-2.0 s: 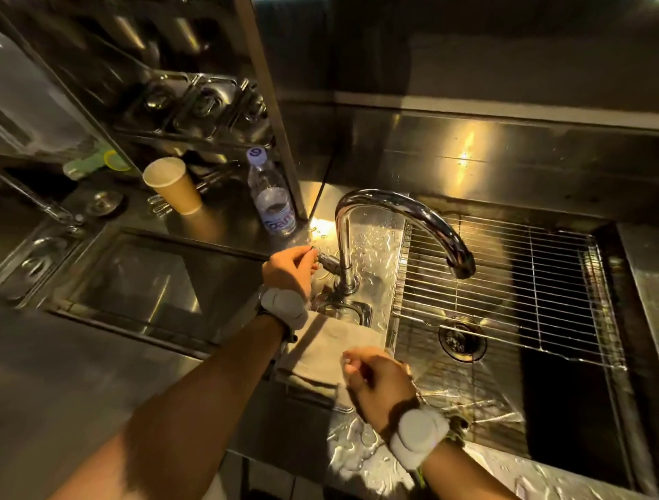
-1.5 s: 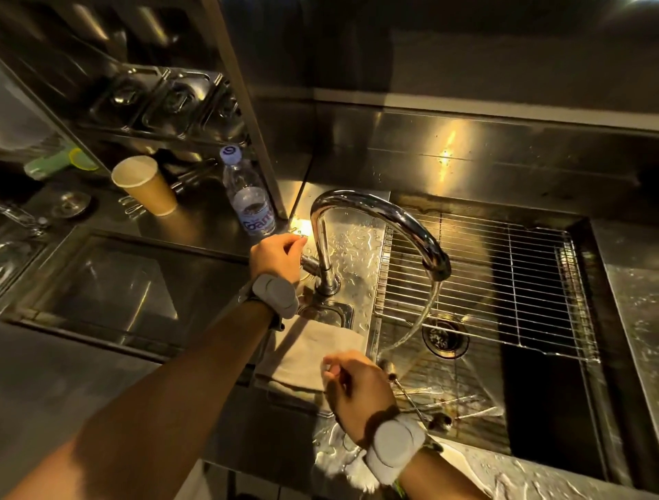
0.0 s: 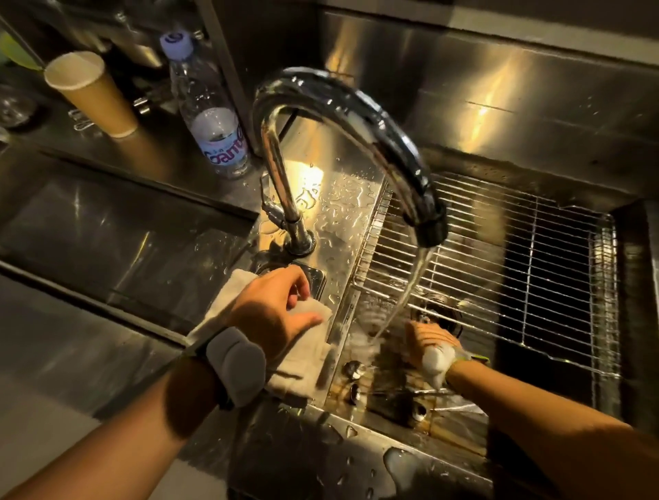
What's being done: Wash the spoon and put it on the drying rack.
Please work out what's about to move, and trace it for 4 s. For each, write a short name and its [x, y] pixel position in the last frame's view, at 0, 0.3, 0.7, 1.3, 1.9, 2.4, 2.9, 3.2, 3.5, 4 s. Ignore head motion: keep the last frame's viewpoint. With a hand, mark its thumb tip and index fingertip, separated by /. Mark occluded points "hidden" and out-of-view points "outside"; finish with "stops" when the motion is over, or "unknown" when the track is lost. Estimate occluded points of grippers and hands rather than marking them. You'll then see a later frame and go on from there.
short metal spoon: hidden [437, 391] [393, 309] [422, 363] [504, 272] stops
long-handled metal spoon: hidden hidden hidden hidden hidden hidden [399, 367] [485, 396] [448, 380] [411, 335]
left hand: [324, 313]/[310, 299] [382, 332]/[385, 346] [378, 251]/[384, 249] [394, 291]/[396, 305] [343, 287]/[339, 255] [342, 286]/[339, 254] [341, 291]/[345, 259] [376, 315]/[369, 310] [388, 284]/[388, 284] [358, 230]/[360, 227]
right hand: [402, 347]/[404, 332] [472, 407]/[478, 412] [381, 304]/[383, 306] [416, 358]/[412, 362] [499, 271]/[506, 278] [421, 397]/[426, 399] [407, 384]/[406, 380] [454, 386]/[457, 391] [425, 359]/[428, 367] [398, 311]/[398, 319]

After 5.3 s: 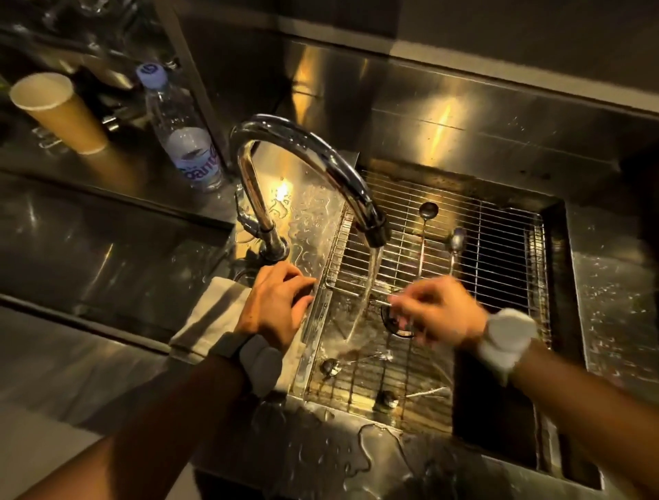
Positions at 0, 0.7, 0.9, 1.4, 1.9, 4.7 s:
short metal spoon: [353, 360] [353, 360] [357, 363] [367, 314] [369, 312] [393, 248]
short metal spoon: [412, 396] [412, 396] [412, 396] [412, 396] [412, 396] [415, 383]
left hand: [310, 294]/[313, 278] [309, 296]/[312, 283] [315, 301]/[316, 287] [341, 258]/[339, 256] [349, 264]/[346, 266] [320, 296]/[317, 274]
right hand: [388, 300]/[391, 314] [362, 353]/[363, 353] [387, 361]/[410, 366] [370, 331]/[369, 331] [382, 337]/[373, 338] [402, 382]/[421, 405]

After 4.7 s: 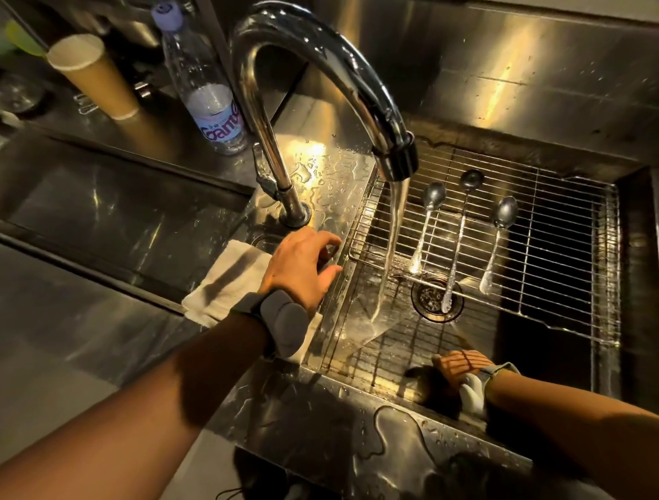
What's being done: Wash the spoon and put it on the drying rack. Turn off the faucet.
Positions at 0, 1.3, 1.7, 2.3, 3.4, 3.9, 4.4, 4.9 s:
chrome faucet lever: [264, 178] [264, 178] [264, 178] [264, 178] [266, 180] [270, 166] [270, 180] [261, 177]
short metal spoon: [445, 371] [409, 264] [395, 199] [407, 197] [386, 222] stops
left hand: [340, 265]/[339, 242] [348, 257]/[346, 233] [341, 260]/[337, 244] [341, 261]/[338, 243] [261, 195]/[251, 181] [255, 140]/[261, 120] [242, 182]/[257, 139] [221, 176]/[244, 157]
right hand: [431, 369]/[450, 396] [406, 266]/[409, 280] [405, 221]/[410, 219] [406, 221]/[405, 229] outside/[435, 86] outside [228, 177]/[210, 209] [262, 175]/[239, 232]

